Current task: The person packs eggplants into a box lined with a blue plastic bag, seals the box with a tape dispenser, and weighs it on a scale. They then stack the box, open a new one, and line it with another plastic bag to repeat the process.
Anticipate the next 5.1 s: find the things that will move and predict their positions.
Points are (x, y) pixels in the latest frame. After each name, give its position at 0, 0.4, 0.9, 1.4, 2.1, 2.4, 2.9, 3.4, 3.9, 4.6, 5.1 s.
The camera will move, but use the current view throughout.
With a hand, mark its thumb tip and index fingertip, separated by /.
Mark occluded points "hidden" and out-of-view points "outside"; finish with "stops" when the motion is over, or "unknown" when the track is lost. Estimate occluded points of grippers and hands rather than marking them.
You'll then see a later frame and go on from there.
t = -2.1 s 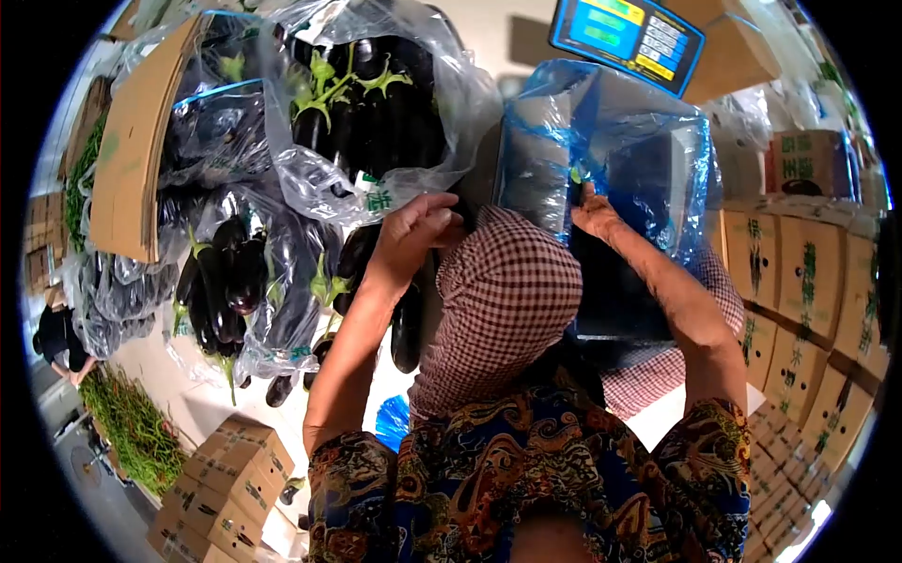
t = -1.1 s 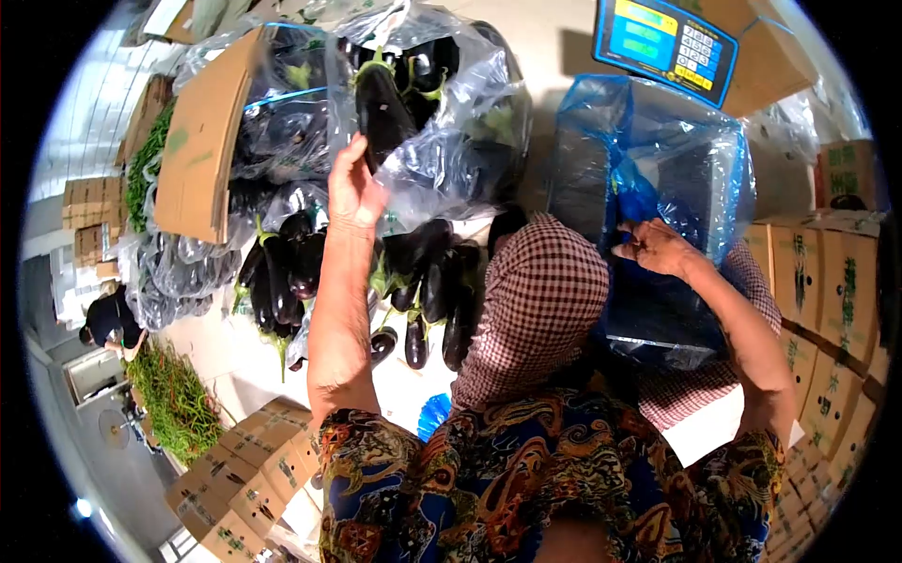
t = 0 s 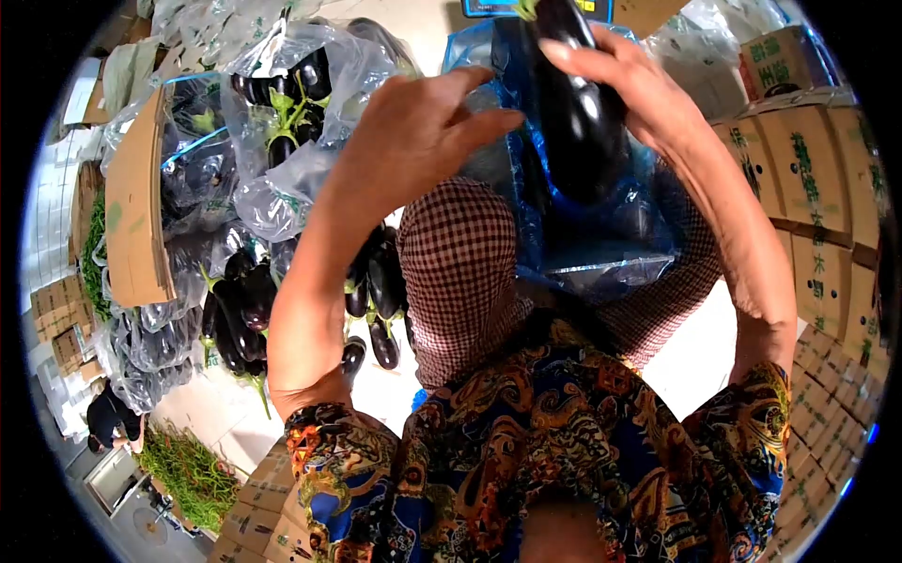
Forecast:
plump glossy purple eggplant: (578, 101) (586, 155) (589, 162) (579, 165) (550, 174) (550, 174) hidden hidden hidden hidden hidden
large dark eggplant with long green stem: (347, 250) (347, 250) (351, 252) (343, 270) (417, 103) (577, 104) (572, 136) (581, 131) (562, 140) (549, 139) (559, 148)
fat dark eggplant with green stem: (382, 281) (382, 281) (382, 281) (382, 281) (382, 281) (382, 281) (384, 269) (382, 280) (346, 277) (274, 286) (265, 202)
left hand: (498, 122)/(493, 70) (325, 254)/(329, 242) (351, 295)/(333, 273) (333, 301)/(337, 300) (338, 139)/(421, 119) (382, 144)/(410, 129) (383, 281)/(388, 274) (396, 307)/(366, 294) (366, 307)/(344, 284) (253, 314)/(299, 278) (218, 244)/(301, 192)
right hand: (550, 55)/(546, 51) (556, 139)/(578, 136) (582, 182)/(595, 163) (572, 176)/(576, 158) (512, 6)/(457, 7) (581, 83)/(574, 87) (554, 130)/(593, 99) (570, 133)/(580, 95) (574, 155)/(573, 132) (575, 171)/(562, 153) (521, 146)/(511, 126)

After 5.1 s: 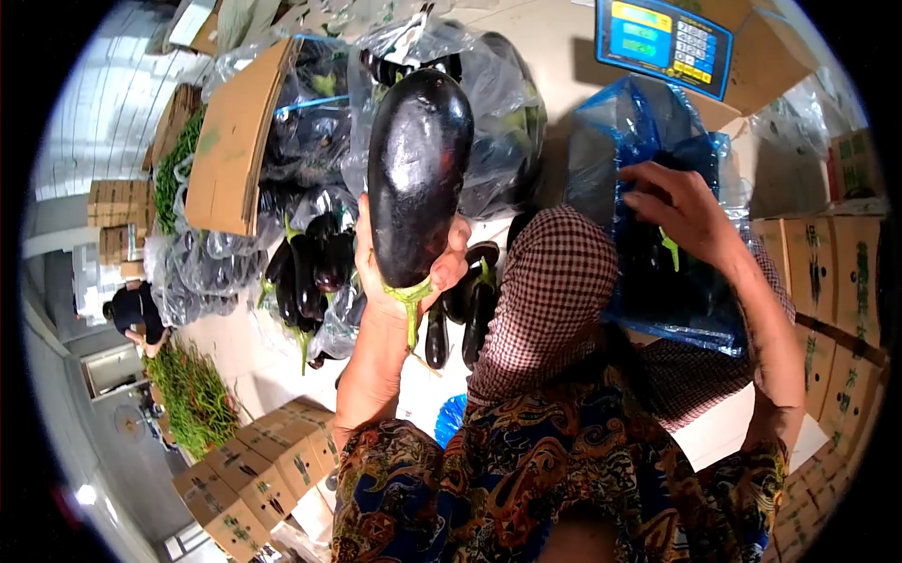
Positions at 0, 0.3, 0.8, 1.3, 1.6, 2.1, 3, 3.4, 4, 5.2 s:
fat dark eggplant with green stem: (419, 176) (413, 198) (356, 369) (345, 366) (348, 366) (348, 366) hidden hidden hidden hidden
long glossy dark eggplant: (478, 321) (478, 321) (478, 321) (478, 321) (478, 321) (473, 319) (459, 206) (691, 208) (698, 208) (787, 394)
left hand: (351, 196)/(447, 180) (356, 224)/(437, 208) (353, 372)/(366, 362) (357, 359)/(358, 359) (401, 357)/(389, 360) (483, 338)/(461, 317) (407, 194)/(484, 171) (719, 216)/(702, 192) (724, 225)/(698, 199) (826, 379)/(805, 340)
right hand: (632, 199)/(627, 179) (581, 197)/(569, 176) (629, 210)/(620, 207) (659, 222)/(652, 217) (667, 231)/(666, 222) (672, 241)/(673, 233) (677, 203)/(669, 196) (727, 181)/(696, 196) (729, 181)/(696, 195) (780, 421)/(799, 414)

